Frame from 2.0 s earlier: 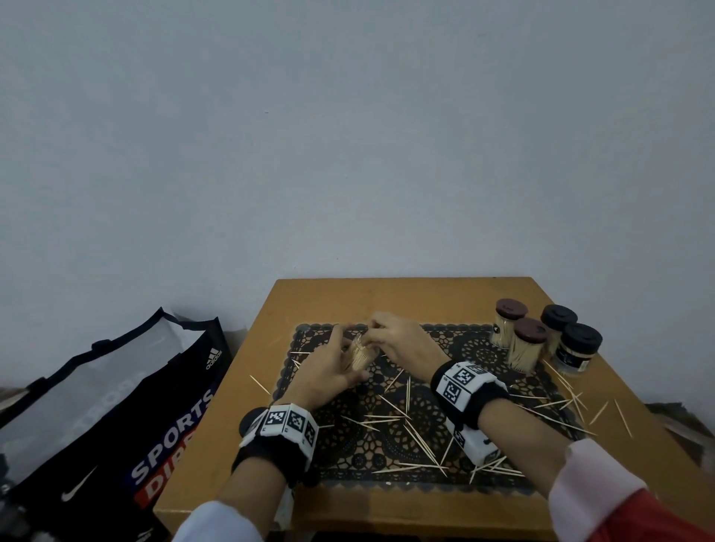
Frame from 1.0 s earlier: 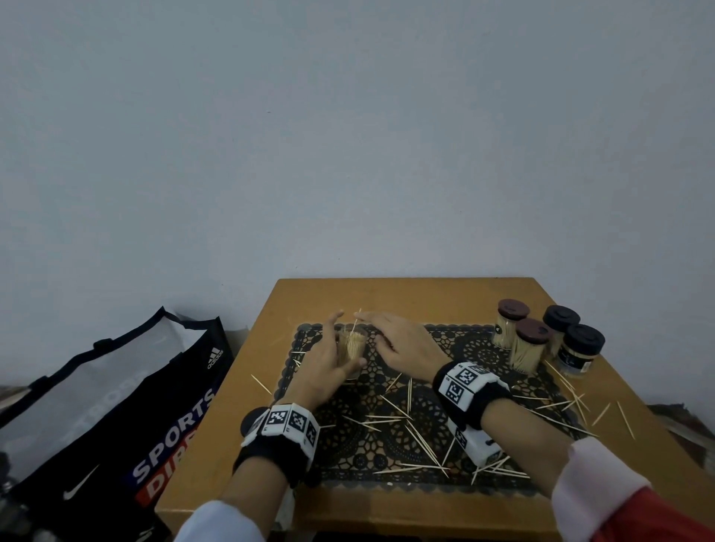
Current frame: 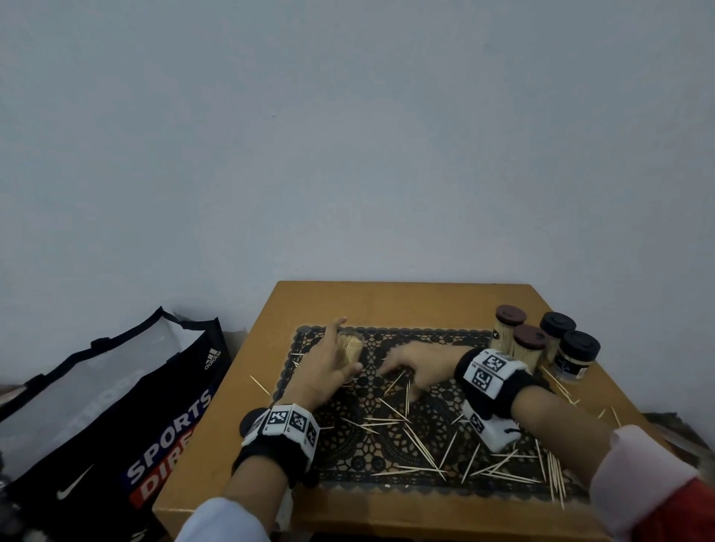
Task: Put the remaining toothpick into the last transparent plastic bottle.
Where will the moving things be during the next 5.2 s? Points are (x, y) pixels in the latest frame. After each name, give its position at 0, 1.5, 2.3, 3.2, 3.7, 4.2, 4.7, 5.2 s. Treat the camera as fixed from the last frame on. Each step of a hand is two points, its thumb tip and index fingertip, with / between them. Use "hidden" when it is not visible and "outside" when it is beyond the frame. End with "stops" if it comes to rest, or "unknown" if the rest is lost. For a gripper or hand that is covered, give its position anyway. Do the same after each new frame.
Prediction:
small bunch of toothpicks: (408, 398) (405, 393) (411, 389) (361, 316) (359, 331) hidden hidden hidden
wooden toothpick: hidden (398, 356) (398, 356) (398, 356) (398, 356) (398, 356) (391, 364) (354, 329)
left hand: (365, 364)/(345, 318) (364, 367)/(346, 323) (363, 367)/(346, 324) (375, 370)/(356, 318) (375, 371)/(361, 316) (367, 361)/(356, 312) (366, 358)/(348, 317) (370, 357)/(345, 312)
right hand: (410, 395)/(379, 372) (420, 394)/(423, 392) (416, 378)/(419, 381) (360, 328)/(356, 330) (360, 340)/(358, 330) (375, 317)/(368, 310) (389, 346)/(394, 353) (352, 326)/(351, 327)

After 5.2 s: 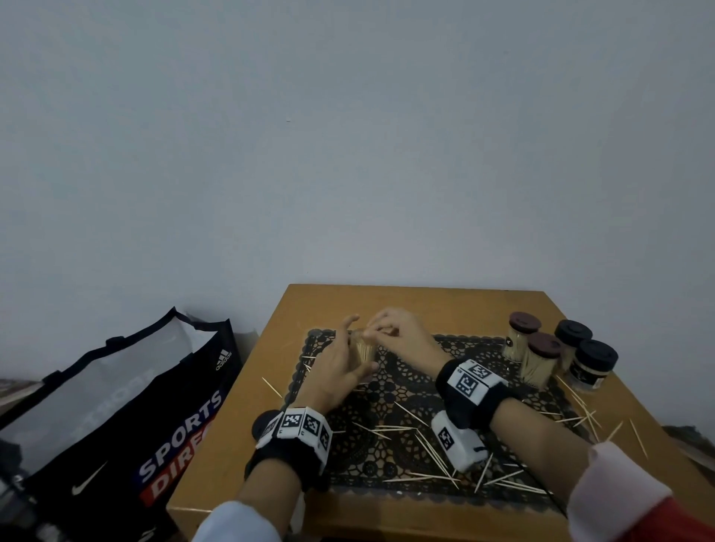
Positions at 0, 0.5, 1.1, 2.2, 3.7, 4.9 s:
open clear toothpick bottle: (363, 352) (327, 334) (292, 348) (309, 347) (290, 344) (307, 341)
small bunch of toothpicks: hidden (335, 391) (325, 391) (307, 320) hidden hidden
small bunch of toothpicks: hidden hidden (317, 379) (317, 379) (311, 378) (302, 326)
left hand: (382, 362)/(357, 316) (343, 338)/(311, 301) (311, 354)/(279, 316) (326, 362)/(300, 314) (308, 349)/(282, 312) (322, 358)/(302, 317)
right hand: (365, 330)/(363, 332) (345, 392)/(343, 361) (340, 383)/(341, 387) (304, 325)/(300, 322) (326, 367)/(331, 370) (305, 315)/(303, 311)

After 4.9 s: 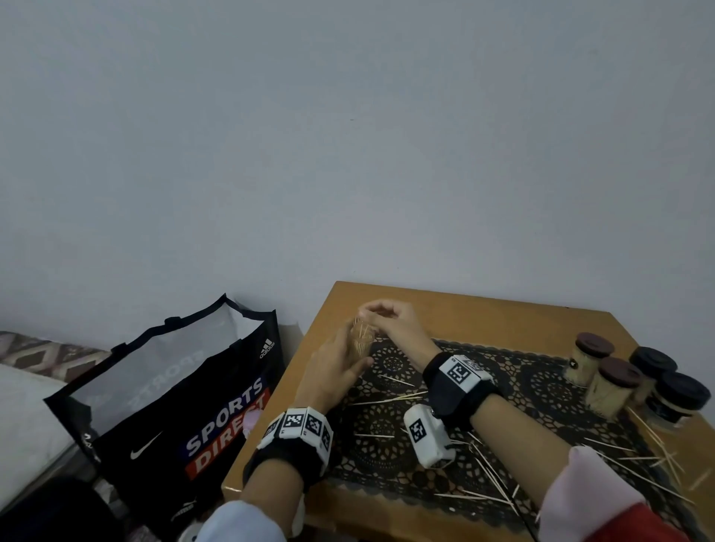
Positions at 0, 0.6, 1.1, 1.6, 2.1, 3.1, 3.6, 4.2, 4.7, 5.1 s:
open clear toothpick bottle: (360, 340) (354, 345) (356, 344) (356, 344) (357, 346) (348, 340) (350, 341) (317, 322) (314, 319) (334, 330)
small bunch of toothpicks: (409, 396) (409, 396) (395, 395) (395, 399) (385, 334) hidden hidden hidden hidden hidden
wooden toothpick: (370, 402) (370, 402) (370, 402) (370, 402) (370, 402) (365, 406) (370, 300) hidden hidden hidden
left hand: (374, 359)/(355, 316) (371, 355)/(348, 303) (371, 356)/(362, 322) (373, 357)/(361, 320) (374, 360)/(362, 324) (368, 345)/(353, 319) (369, 348)/(349, 314) (335, 328)/(300, 297) (329, 326)/(297, 295) (358, 338)/(329, 306)
right hand: (361, 315)/(358, 310) (391, 399)/(388, 363) (405, 386)/(405, 393) (405, 393)/(402, 395) (381, 326)/(373, 318) (368, 405)/(367, 401) (367, 295)/(367, 282) (348, 332)/(340, 322) (320, 362)/(322, 370) (378, 323)/(369, 306)

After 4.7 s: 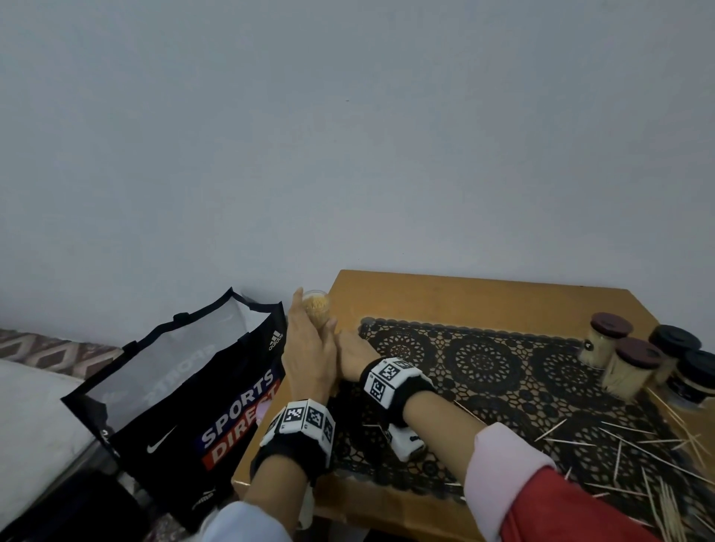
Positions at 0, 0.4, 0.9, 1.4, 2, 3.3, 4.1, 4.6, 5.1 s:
open clear toothpick bottle: (316, 311) (338, 321) (373, 337) (363, 335) (362, 339) (356, 338) (361, 340) (404, 347) (447, 358)
wooden toothpick: (382, 426) (382, 426) (382, 426) (382, 426) (382, 426) (382, 426) (457, 408) hidden hidden
small bunch of toothpicks: hidden hidden hidden hidden (502, 462) (502, 462) (502, 462) (503, 455) (491, 450)
left hand: (333, 317)/(298, 287) (363, 328)/(332, 296) (391, 348)/(370, 310) (381, 344)/(357, 306) (381, 349)/(358, 311) (377, 343)/(352, 296) (378, 347)/(370, 316) (427, 358)/(419, 325) (467, 369)/(457, 334)
right hand: (326, 353)/(329, 361) (382, 311)/(373, 295) (368, 305)/(368, 303) (411, 430)/(405, 394) (456, 424)/(456, 427) (376, 416)/(375, 403) (468, 403)/(466, 407) (488, 478)/(517, 445) (500, 465)/(498, 452)

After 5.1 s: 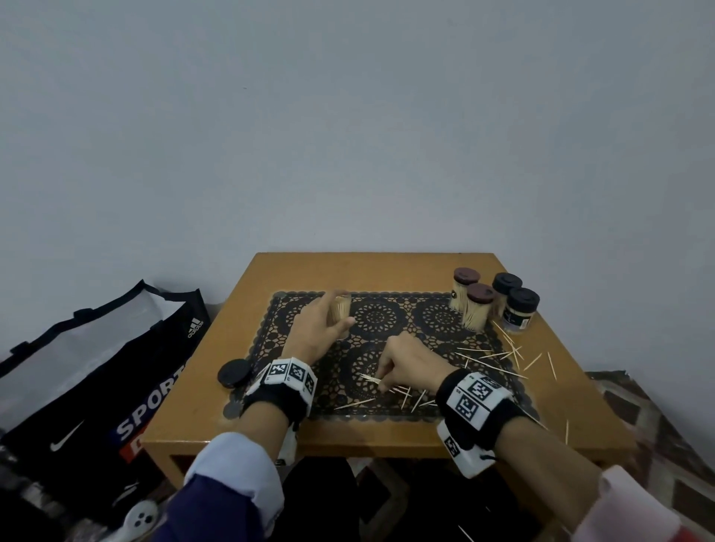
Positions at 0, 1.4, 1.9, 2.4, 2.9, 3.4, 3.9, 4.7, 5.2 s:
open clear toothpick bottle: (340, 313) (361, 329) (368, 336) (344, 321) (346, 320) (365, 332) stops
small bunch of toothpicks: (373, 380) (373, 320) hidden hidden hidden hidden hidden hidden hidden
small bunch of toothpicks: hidden (381, 369) (381, 369) (378, 368) (375, 376) (374, 304) hidden hidden hidden
left hand: (355, 319)/(348, 292) (364, 351)/(368, 312) (378, 356)/(376, 317) (354, 331)/(350, 287) (354, 331)/(357, 296) (372, 351)/(372, 308) (378, 350)/(374, 309) (370, 351)/(370, 312) (369, 352)/(371, 312)
right hand: (378, 389)/(378, 380) (386, 321)/(380, 319) (379, 326)/(370, 323) (374, 383)/(368, 369) (381, 370)/(384, 374) (379, 305)/(374, 298) (366, 316)/(363, 316) (515, 344)/(507, 344) (509, 361)/(499, 349)

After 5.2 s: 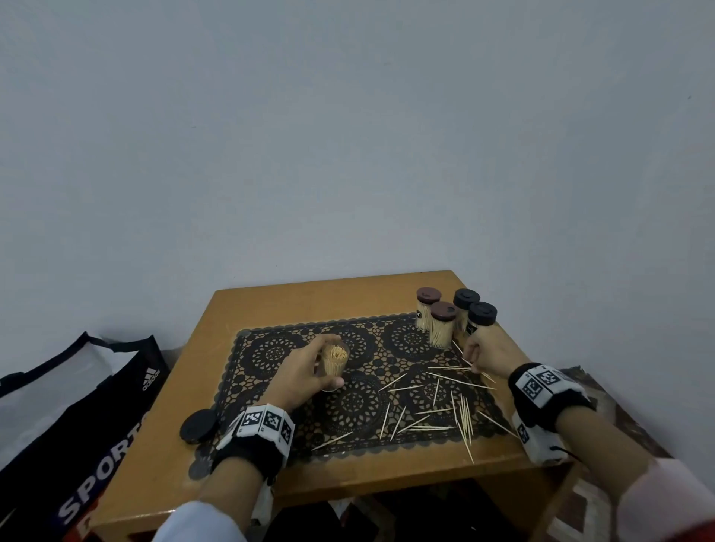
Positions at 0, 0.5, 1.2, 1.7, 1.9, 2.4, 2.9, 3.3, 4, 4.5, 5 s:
small bunch of toothpicks: (467, 356) (465, 355) (374, 321) (326, 347) hidden hidden hidden hidden hidden hidden hidden
left hand: (343, 383)/(340, 342) (342, 384)/(339, 343) (342, 384)/(337, 346) (342, 382)/(330, 342) (348, 376)/(333, 328) (337, 348)/(341, 337) (323, 341)/(330, 326) (323, 344)/(325, 334) (330, 342)/(324, 349) (329, 346)/(323, 349) (322, 341)/(321, 343)
right hand: (477, 373)/(466, 363) (478, 365)/(478, 352) (370, 318)/(365, 292) (326, 342)/(320, 337) (374, 328)/(370, 326) (461, 343)/(459, 342) (458, 353)/(461, 344) (471, 354)/(451, 356) (448, 372)/(441, 365) (452, 374)/(450, 374) (447, 369)/(447, 371)

